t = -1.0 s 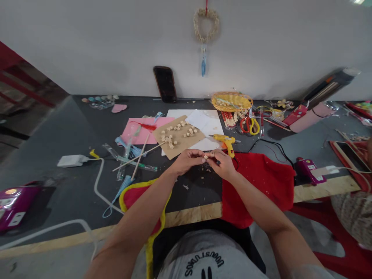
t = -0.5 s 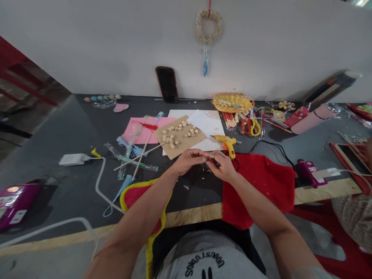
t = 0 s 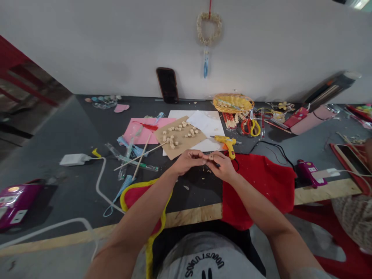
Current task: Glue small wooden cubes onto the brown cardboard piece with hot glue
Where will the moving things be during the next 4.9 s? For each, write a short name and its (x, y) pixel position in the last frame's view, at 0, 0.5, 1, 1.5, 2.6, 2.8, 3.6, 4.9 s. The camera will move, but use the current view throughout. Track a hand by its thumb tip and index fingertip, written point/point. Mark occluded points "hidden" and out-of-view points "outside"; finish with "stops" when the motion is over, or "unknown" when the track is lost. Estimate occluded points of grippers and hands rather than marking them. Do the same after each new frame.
left hand: (207, 162)/(207, 160) (207, 161)/(206, 160) (207, 160)/(207, 159) (207, 160)/(205, 161) (202, 149)/(201, 151) (201, 146)/(199, 147) (208, 158)/(207, 154) (209, 163)/(207, 160)
right hand: (207, 162)/(203, 160) (207, 162)/(204, 159) (206, 162)/(206, 155) (206, 162)/(205, 160) (210, 159)/(209, 155) (211, 157)/(210, 153) (211, 158)/(210, 155) (209, 163)/(207, 159)

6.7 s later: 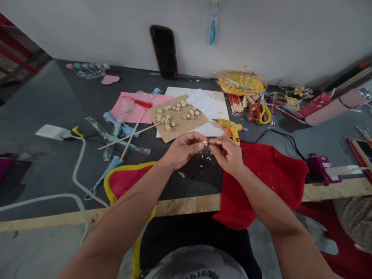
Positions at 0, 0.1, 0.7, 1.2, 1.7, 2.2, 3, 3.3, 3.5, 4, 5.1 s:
small wooden cube: (205, 143) (206, 144) (207, 144) (208, 146) (209, 149) (208, 149) (208, 146) stops
left hand: (205, 145)/(205, 141) (206, 147)/(205, 142) (208, 146)/(209, 139) (209, 149)/(209, 145) (209, 152)/(208, 150) (209, 152)/(207, 149) (208, 150)/(206, 145) (208, 148)/(208, 144) (207, 146)/(208, 148) (208, 148)/(206, 150) (209, 147)/(208, 152)

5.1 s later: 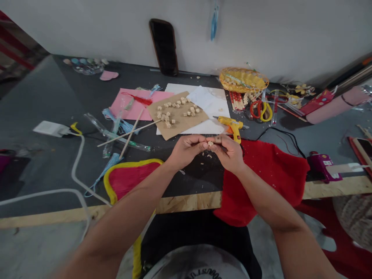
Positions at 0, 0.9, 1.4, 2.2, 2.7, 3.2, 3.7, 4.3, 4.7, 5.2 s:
small wooden cube: (210, 143) (210, 143) (210, 142) (215, 137) (203, 135) (179, 125) hidden hidden hidden hidden
yellow hot glue gun: (234, 126) (234, 126) (234, 126) (234, 126) (234, 126) (234, 126) (234, 126) (232, 126) (249, 121) (272, 136)
long thin wooden stick: (130, 133) (130, 133) (130, 133) (130, 133) (130, 133) (130, 133) (130, 133) (130, 133) (130, 133) (143, 124)
thin wooden stick: (131, 134) (131, 134) (131, 134) (131, 134) (131, 134) (131, 134) (131, 134) (131, 134) (131, 134) (135, 123)
left hand: (210, 144)/(208, 149) (210, 144)/(211, 145) (210, 143)/(211, 145) (186, 120)/(187, 123) (169, 115)/(169, 117) (120, 101)/(115, 101) (127, 115)/(120, 115) (176, 138)/(173, 133) (163, 158)/(161, 148) (136, 138)/(130, 131)
right hand: (210, 146)/(206, 142) (211, 145)/(207, 140) (210, 145)/(208, 139) (215, 141)/(215, 135) (203, 138)/(202, 134) (181, 129)/(179, 126) (184, 128)/(180, 122) (233, 134)/(241, 129) (248, 131)/(255, 124) (273, 143)/(281, 138)

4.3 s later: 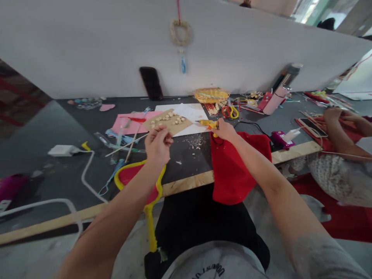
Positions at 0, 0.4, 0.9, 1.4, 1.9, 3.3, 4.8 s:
yellow hot glue gun: (211, 126) (222, 119) (242, 127) (234, 124) (241, 126) stops
long thin wooden stick: (127, 145) (127, 145) (140, 138) (137, 136) (122, 127) (115, 138) (115, 138)
thin wooden stick: (131, 144) (131, 144) (135, 136) (128, 127) hidden (109, 138) (109, 138)
left hand: (170, 130)/(167, 128) (163, 143)/(161, 137) (138, 145)/(132, 142) (131, 142)/(133, 139) (128, 132)/(125, 125) (162, 143)/(162, 139) (161, 139)/(164, 140)
right hand: (212, 130)/(218, 126) (223, 125)/(226, 120) (243, 131)/(248, 127) (228, 126)/(228, 122) (206, 142)/(203, 141) (199, 137)/(198, 137) (187, 158)/(180, 151)

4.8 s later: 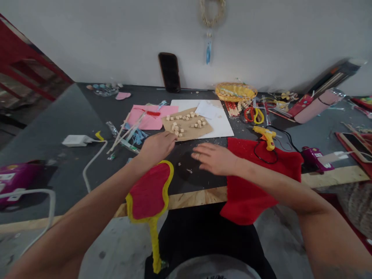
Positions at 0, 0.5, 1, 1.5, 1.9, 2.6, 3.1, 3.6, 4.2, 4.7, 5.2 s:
brown cardboard piece with cubes: (186, 125) (187, 125) (187, 126) (187, 129) (187, 130) (187, 132) (187, 133) (189, 129) stops
left hand: (174, 141)/(176, 141) (174, 143)/(176, 144) (174, 145)/(178, 145) (172, 149)/(175, 149) (172, 150)/(175, 150) (172, 153)/(175, 153) (172, 154)/(175, 155) (172, 146)/(175, 146) stops
right hand: (200, 167)/(192, 157) (212, 169)/(207, 154) (212, 158)/(213, 150) (215, 153)/(213, 154) (218, 152)/(215, 153) (218, 152)/(214, 153) (218, 156)/(216, 158) (221, 155)/(217, 156) (223, 134)/(218, 130) (215, 161)/(210, 152) (219, 158)/(213, 150)

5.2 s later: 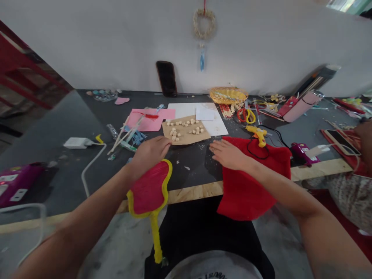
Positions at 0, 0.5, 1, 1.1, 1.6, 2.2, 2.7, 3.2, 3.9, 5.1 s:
brown cardboard piece with cubes: (185, 130) (190, 146) (195, 154) (195, 155) (196, 158) stops
left hand: (169, 145)/(171, 146) (169, 170)/(174, 170) (169, 178)/(178, 178) (169, 179)/(179, 178) (164, 183)/(179, 182) (163, 186)/(178, 184) (163, 186)/(178, 185) unknown
right hand: (215, 156)/(209, 149) (231, 142)/(226, 145) (216, 147)/(214, 148) (217, 146)/(215, 148) (221, 141)/(220, 143) (224, 143)/(223, 144) (223, 144)/(222, 146) (222, 140)/(221, 142) (223, 128)/(219, 128) (222, 134)/(221, 134)

